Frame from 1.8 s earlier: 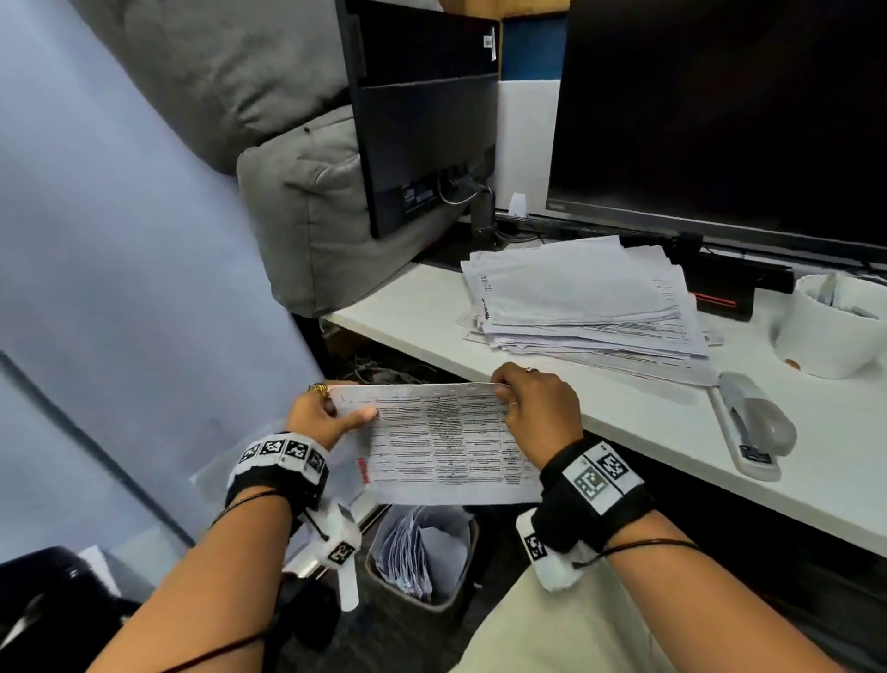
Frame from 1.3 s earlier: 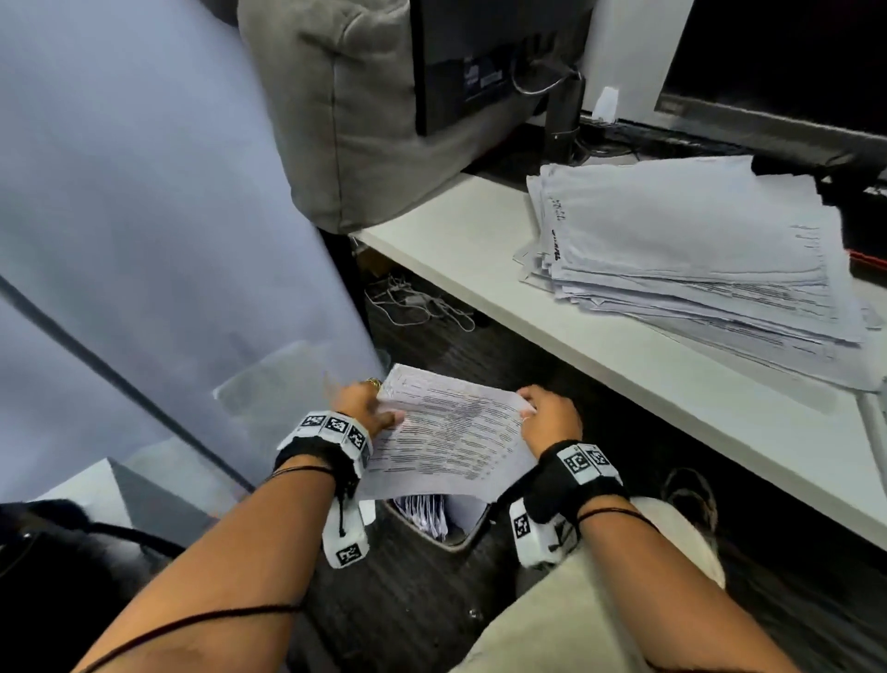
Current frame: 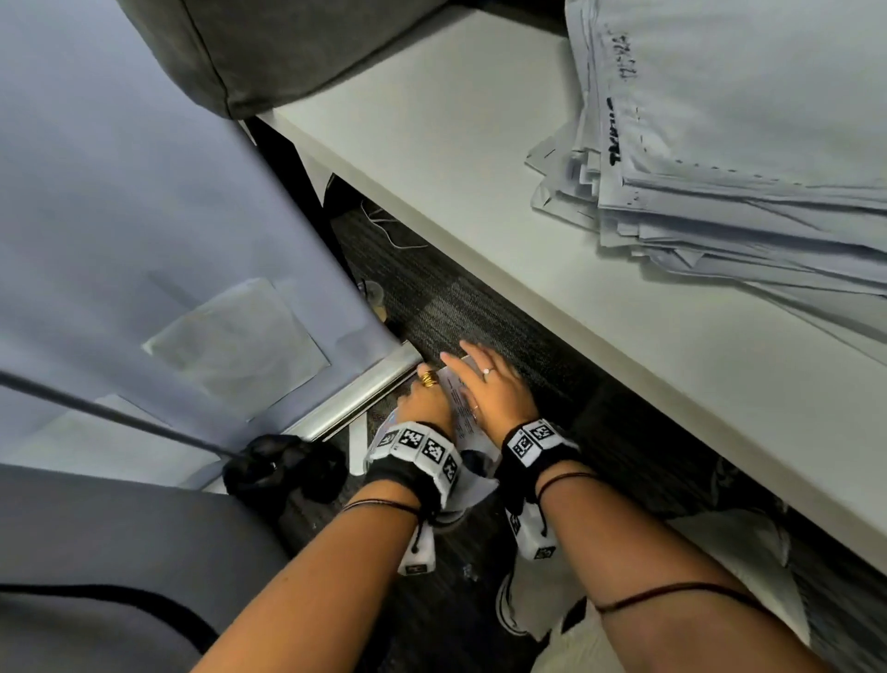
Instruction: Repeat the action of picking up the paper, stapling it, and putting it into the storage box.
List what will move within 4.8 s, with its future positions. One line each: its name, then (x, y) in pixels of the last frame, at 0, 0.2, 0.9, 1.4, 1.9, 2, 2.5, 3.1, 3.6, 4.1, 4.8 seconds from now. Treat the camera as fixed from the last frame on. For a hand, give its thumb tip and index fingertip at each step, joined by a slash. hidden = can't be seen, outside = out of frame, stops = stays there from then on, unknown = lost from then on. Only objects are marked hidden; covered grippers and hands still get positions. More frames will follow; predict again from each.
printed paper set with red mark: (460, 423) (461, 439) (437, 449) (451, 491) stops
blank-backed white paper set: (762, 90) (762, 90) (762, 90) (762, 90) (762, 90) (762, 90) (773, 140) (742, 153) (732, 66) (691, 19) (646, 376)
left hand: (435, 405)/(423, 379) (425, 452)/(414, 444) (421, 458)/(415, 424) (492, 312)/(493, 281) (730, 184)/(661, 151) (734, 198)/(650, 146) (695, 194)/(687, 176) outside/(596, 49) unknown
right hand: (470, 386)/(447, 353) (484, 407)/(480, 418) (462, 445)/(446, 414) (499, 384)/(501, 376) (785, 312)/(886, 204) (777, 311)/(885, 212) (884, 276)/outside (816, 439)/(807, 300) outside unknown

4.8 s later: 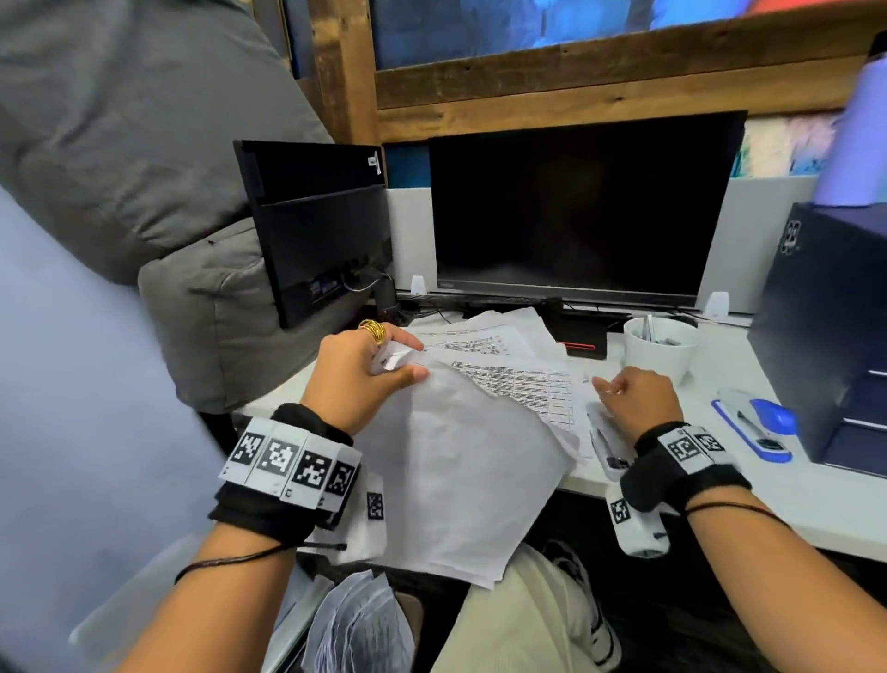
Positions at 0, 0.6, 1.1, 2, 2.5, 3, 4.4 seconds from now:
blank-backed white paper set: (446, 465) (459, 471) (462, 456) (463, 451) (463, 490) (465, 479) (353, 545)
grey stapler: (607, 438) (572, 367) (525, 348) (534, 349) (581, 397) hidden (609, 429)
left hand: (430, 369)/(421, 349) (442, 363)/(396, 388) (462, 361)/(419, 387) (478, 367)/(431, 400) (471, 406)/(454, 406) (453, 390)/(431, 405) (304, 540)/(286, 537)
right hand: (591, 377)/(613, 397) (552, 359)/(580, 354) (511, 313)/(508, 320) (532, 305)/(515, 323) (562, 378)/(570, 381) (531, 387)/(552, 362) (404, 510)/(392, 504)

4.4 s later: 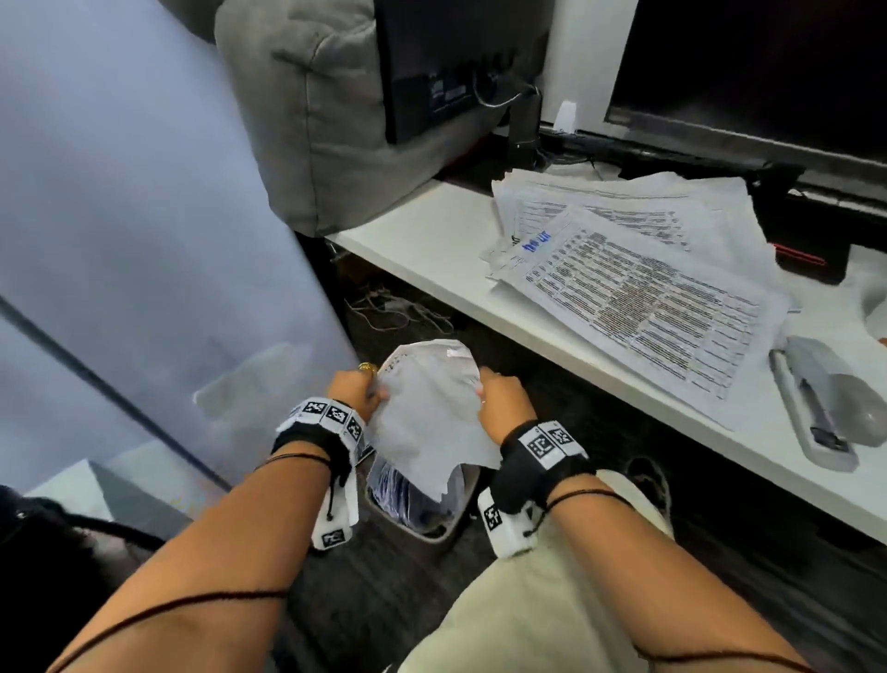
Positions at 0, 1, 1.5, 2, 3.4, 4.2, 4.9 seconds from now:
blank-backed white paper set: (430, 413) (426, 454) (437, 493) stops
printed paper set with blue writing: (640, 303) (640, 303) (640, 303) (610, 311) (561, 384) (557, 393) (539, 419)
grey stapler: (825, 398) (825, 398) (825, 398) (825, 398) (825, 398) (886, 228) (773, 313)
left hand: (382, 392)/(364, 383) (426, 485)/(400, 454) (422, 405)/(420, 381) (525, 269)/(502, 263) (587, 317)/(570, 307) (640, 335)/(605, 326) (674, 346)/(618, 336)
right hand: (491, 396)/(478, 384) (441, 469)/(421, 436) (431, 388)/(429, 376) (592, 351)/(593, 333) (697, 330)/(698, 331) (811, 223)/(849, 195) (750, 252)/(721, 276)

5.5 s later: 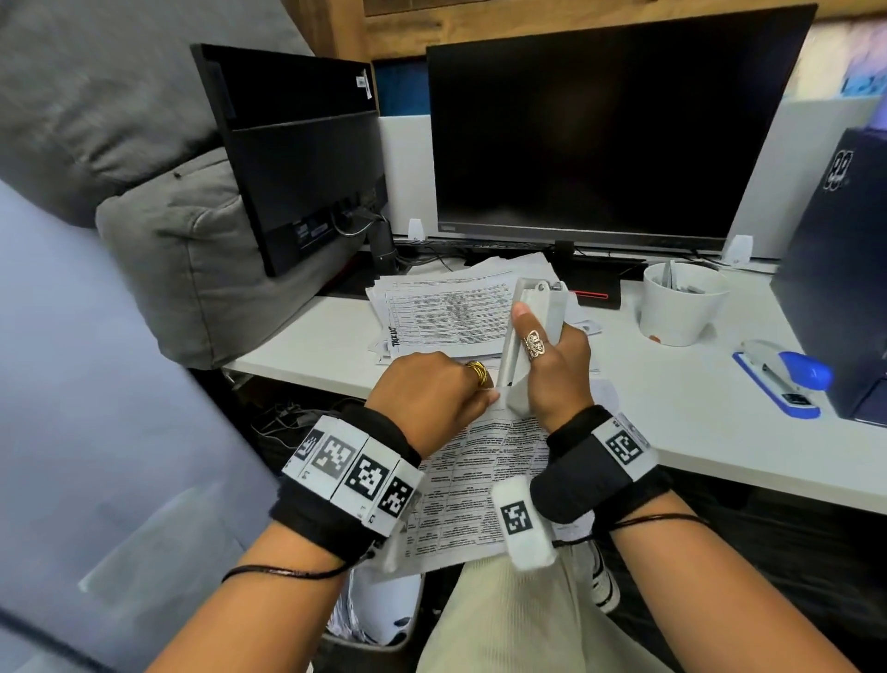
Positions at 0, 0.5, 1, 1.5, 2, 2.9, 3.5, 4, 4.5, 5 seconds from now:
printed paper set with blue writing: (464, 486) (506, 473) (495, 468) (492, 398) (360, 440) (370, 542) (367, 560) (399, 558) stops
printed paper set with black marker heading: (450, 316) (450, 316) (450, 316) (450, 316) (450, 316) (450, 316) (450, 316) (450, 316) (474, 339) (453, 358)
grey stapler: (532, 340) (628, 369) (628, 378) stops
left hand: (503, 383)/(469, 391) (485, 392)/(463, 394) (465, 394)/(469, 389) (477, 391)/(486, 382) (287, 423)/(267, 424) (327, 552)/(327, 532) (341, 540)/(328, 527) (374, 375)/(372, 374) (406, 353)/(385, 345) (359, 356)/(352, 346)
right hand: (515, 300)/(507, 310) (625, 356)/(641, 362) (518, 415)/(509, 389) (539, 374)/(522, 369) (412, 418)/(401, 410) (394, 527)/(383, 478) (372, 523)/(364, 503) (402, 386)/(399, 383) (464, 389)/(467, 368) (529, 295)/(536, 279)

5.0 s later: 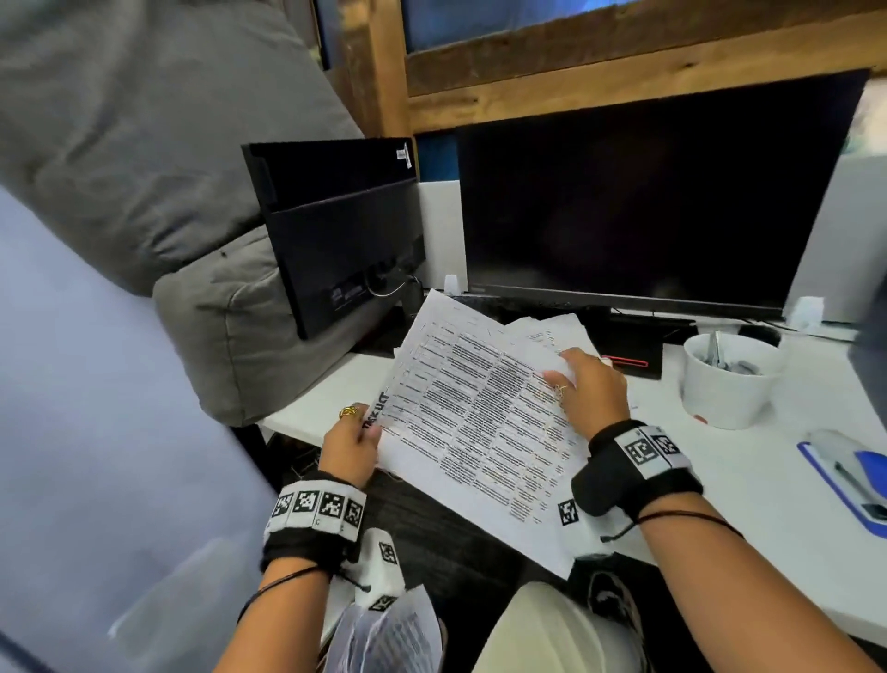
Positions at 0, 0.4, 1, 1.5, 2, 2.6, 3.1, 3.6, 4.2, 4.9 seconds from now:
printed paper set with black marker heading: (478, 423) (490, 484) (486, 522) (467, 543) (469, 555) (467, 560) (464, 562) (467, 565) (483, 558) (475, 475)
grey stapler: (660, 473) (660, 473) (638, 454) (530, 397) (521, 411) (526, 422) (531, 425) (547, 411) (605, 442) (661, 473)
left hand: (374, 426)/(369, 414) (456, 412)/(441, 382) (456, 450)/(451, 447) (452, 452)/(435, 466) (458, 462)/(442, 478) (460, 466)/(457, 469) (466, 466)/(459, 471) (458, 476)/(449, 487) (446, 469)/(437, 471) (442, 454)/(457, 455)
right hand: (550, 371)/(559, 353) (514, 422)/(514, 415) (629, 441)/(657, 450) (502, 379)/(527, 365) (504, 381)/(509, 381) (504, 393)/(506, 403) (511, 385)/(509, 410) (529, 377)/(534, 385) (593, 419)/(623, 414) (501, 468)/(489, 463)

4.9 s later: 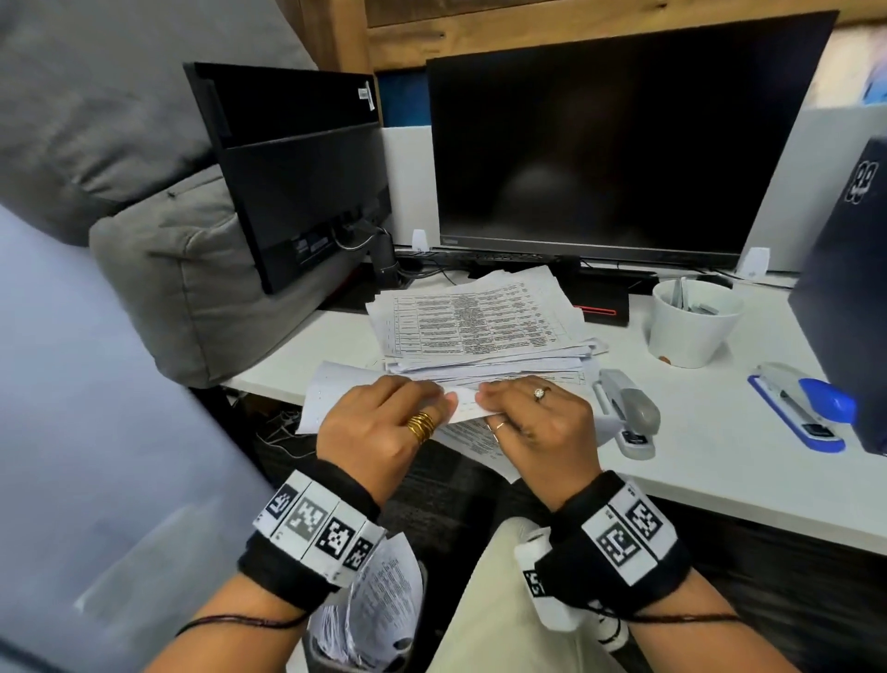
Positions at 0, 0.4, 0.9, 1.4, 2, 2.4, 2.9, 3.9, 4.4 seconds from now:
printed paper set with black marker heading: (464, 416) (389, 441) (336, 524) (359, 550) (373, 601) (383, 573) (383, 573) (383, 573) hidden
paper set with printed table: (478, 318) (478, 318) (478, 318) (478, 318) (478, 318) (478, 318) (478, 318) (470, 322) (424, 310)
left hand: (439, 391)/(449, 395) (323, 436)/(295, 393) (288, 501)/(279, 500) (331, 587)/(322, 553) (357, 625)/(339, 592) (334, 547)/(327, 527) (370, 415)/(374, 403) (380, 337)/(377, 345) (324, 295)/(341, 295)
right hand: (493, 406)/(482, 401) (439, 415)/(440, 415) (395, 503)/(388, 507) (394, 522)/(358, 486) (384, 592)/(357, 558) (355, 516)/(351, 506) (436, 380)/(428, 360) (460, 392)/(463, 366) (455, 252)/(471, 219)

